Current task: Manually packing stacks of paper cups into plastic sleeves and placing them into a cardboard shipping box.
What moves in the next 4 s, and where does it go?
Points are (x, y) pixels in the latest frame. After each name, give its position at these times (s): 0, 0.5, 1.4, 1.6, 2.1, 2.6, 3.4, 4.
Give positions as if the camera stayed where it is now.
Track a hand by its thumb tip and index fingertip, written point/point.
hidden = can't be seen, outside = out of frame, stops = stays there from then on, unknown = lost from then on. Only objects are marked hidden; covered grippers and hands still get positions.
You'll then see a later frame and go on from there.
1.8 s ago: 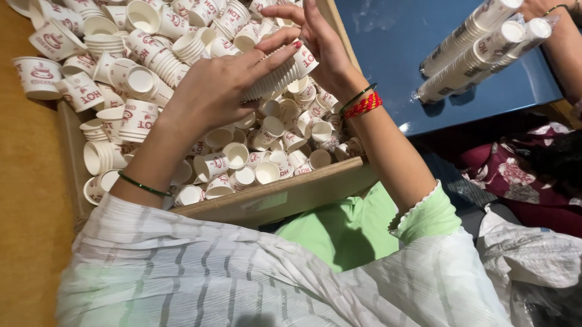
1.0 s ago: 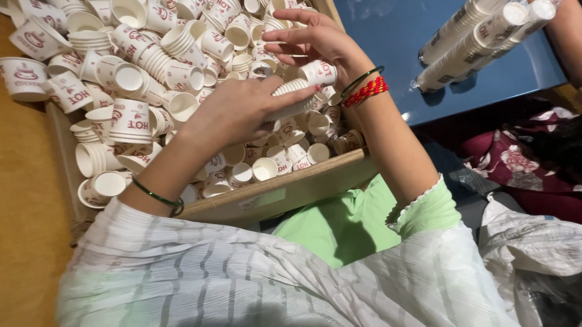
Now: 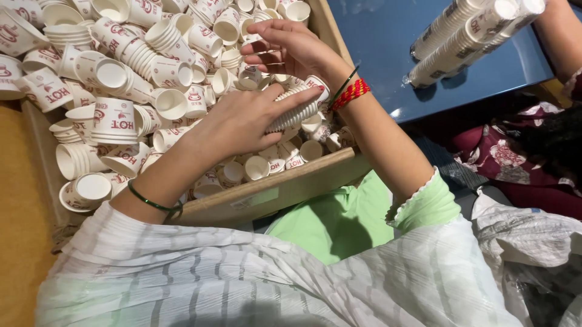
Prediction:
stack of white paper cups: (296, 105) (257, 61) (230, 50) (229, 41) (214, 62) (448, 67) (419, 80) (419, 80)
left hand: (278, 135)/(319, 88) (255, 100)/(280, 46) (227, 85)/(222, 7) (231, 78)/outside (191, 4)/(216, 1) (224, 21)/(255, 36) (260, 142)/(259, 134) (252, 70)/(247, 74)
right hand: (263, 29)/(249, 29) outside/(275, 22) (258, 6)/(258, 0) (251, 17)/(244, 35) (241, 71)/(224, 18) (409, 83)/(423, 62) (434, 119)/(449, 110) (290, 94)/(281, 78)

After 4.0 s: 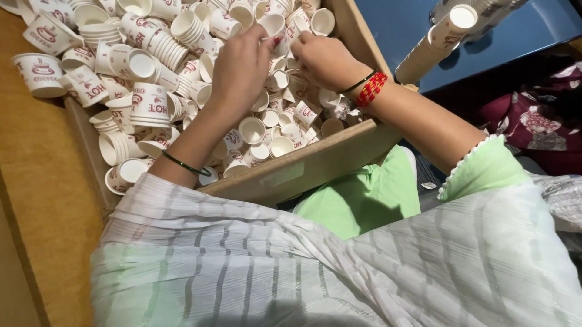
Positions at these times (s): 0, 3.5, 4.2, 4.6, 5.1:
clear plastic sleeve: hidden hidden (466, 210) (431, 238) (514, 181)
right hand: (306, 65)/(297, 50) (415, 166)/(415, 162) (505, 195)/(522, 193) (464, 187)/(483, 172) (484, 151)/(488, 137)

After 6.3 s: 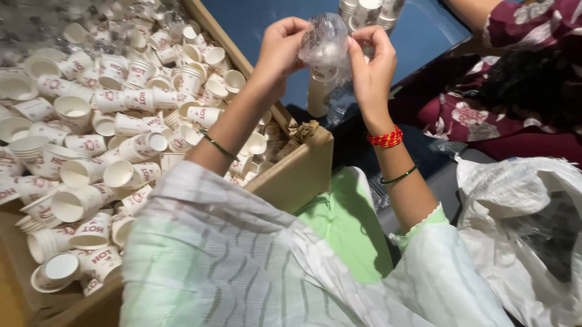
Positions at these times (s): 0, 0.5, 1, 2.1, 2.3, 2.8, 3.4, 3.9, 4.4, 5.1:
stack of white paper cups: (321, 84) (321, 84) (349, 111) (352, 182) (355, 187) (369, 185) (361, 189) (333, 225) (363, 221) (380, 53)
clear plastic sleeve: (326, 50) (326, 70) (352, 108) (347, 182) (351, 187) (367, 187) (359, 189) (332, 225) (363, 221) (380, 53)
left hand: (316, 32)/(320, 33) (307, 72)/(309, 73) (341, 61)/(332, 60) (374, 187)/(373, 138) (375, 197)/(380, 145) (361, 209)/(373, 180) (366, 210)/(370, 152) (365, 203)/(357, 173) (347, 166)/(346, 170) (340, 170)/(339, 182)
right hand: (351, 41)/(354, 40) (336, 93)/(338, 92) (372, 68)/(372, 68) (399, 174)/(404, 161) (381, 181)/(378, 175) (406, 170)/(378, 154) (388, 190)/(386, 185) (370, 199)/(368, 179) (347, 212)/(347, 183) (353, 81)/(372, 70)

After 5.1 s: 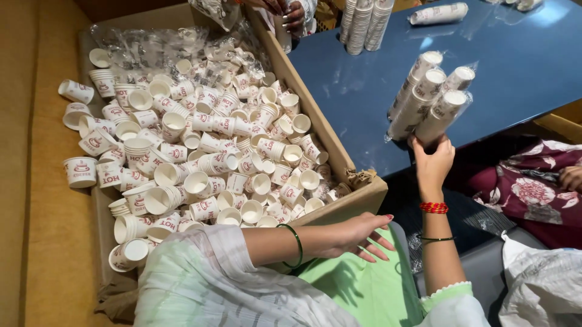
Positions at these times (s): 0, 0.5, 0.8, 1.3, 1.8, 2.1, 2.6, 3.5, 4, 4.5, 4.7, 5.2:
stack of white paper cups: (440, 118) (427, 103) stops
clear plastic sleeve: (440, 118) (427, 103) stops
stack of white paper cups: (219, 163) hidden hidden hidden (223, 149) (214, 141) (214, 132) (219, 128) (244, 86) (222, 99) (221, 105) (201, 118)
left hand: (389, 215)/(385, 227) (275, 102)/(269, 85) (169, 93)/(165, 84) (210, 148)/(214, 137) (204, 157)/(207, 146) (211, 156)/(211, 134) (213, 141)/(207, 125) (211, 130)/(198, 82) (193, 132)/(183, 120) (207, 152)/(210, 147) (180, 121)/(187, 116) (190, 115)/(192, 104)
right hand: (411, 139)/(431, 132) (396, 121)/(403, 110) (249, 177)/(224, 158) (227, 185)/(208, 159) (238, 162)/(230, 134) (227, 148)/(220, 128) (224, 149)/(213, 121) (219, 142)/(205, 104) (235, 97)/(242, 73) (216, 98)/(226, 90) (217, 115)/(221, 98) (204, 135)/(196, 96)

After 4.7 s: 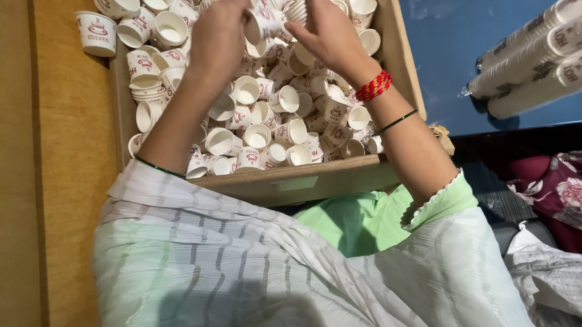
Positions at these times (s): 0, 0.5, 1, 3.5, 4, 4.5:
stack of white paper cups: (296, 13) (270, 25) (293, 37) (293, 71) (293, 59) (280, 46)
left hand: (240, 20)/(249, 15) (254, 14)/outside (305, 65)/(287, 8) (302, 99)/(302, 31) (300, 91)/(289, 20) (288, 78)/(275, 35)
right hand: (288, 26)/(299, 1) (269, 52)/outside (331, 43)/(351, 38) unknown

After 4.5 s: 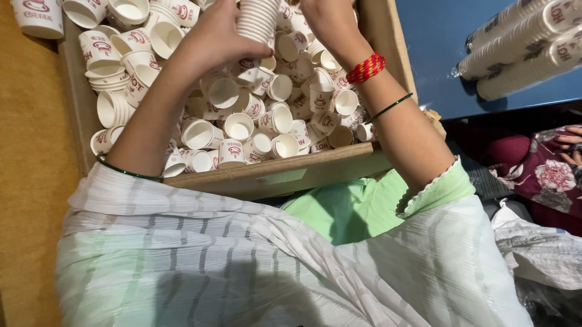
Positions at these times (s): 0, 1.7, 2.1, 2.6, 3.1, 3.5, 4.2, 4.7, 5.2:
stack of white paper cups: (258, 18) outside outside (547, 116) (579, 151) stops
single white paper cup: hidden hidden hidden hidden hidden hidden (404, 100) (438, 133) (561, 112)
left hand: (268, 55)/(252, 4) outside outside (311, 26)/outside (329, 123)/(370, 100) (331, 119)/(356, 115) (395, 108)/(406, 85) (413, 127)/(422, 107) (370, 113)/(375, 109)
right hand: outside/(310, 5) (283, 21)/outside (326, 35)/outside (461, 120)/(502, 92) (468, 178)/(498, 166) (502, 223)/(537, 217) outside (446, 143)/(477, 126) (538, 109)/(580, 101)

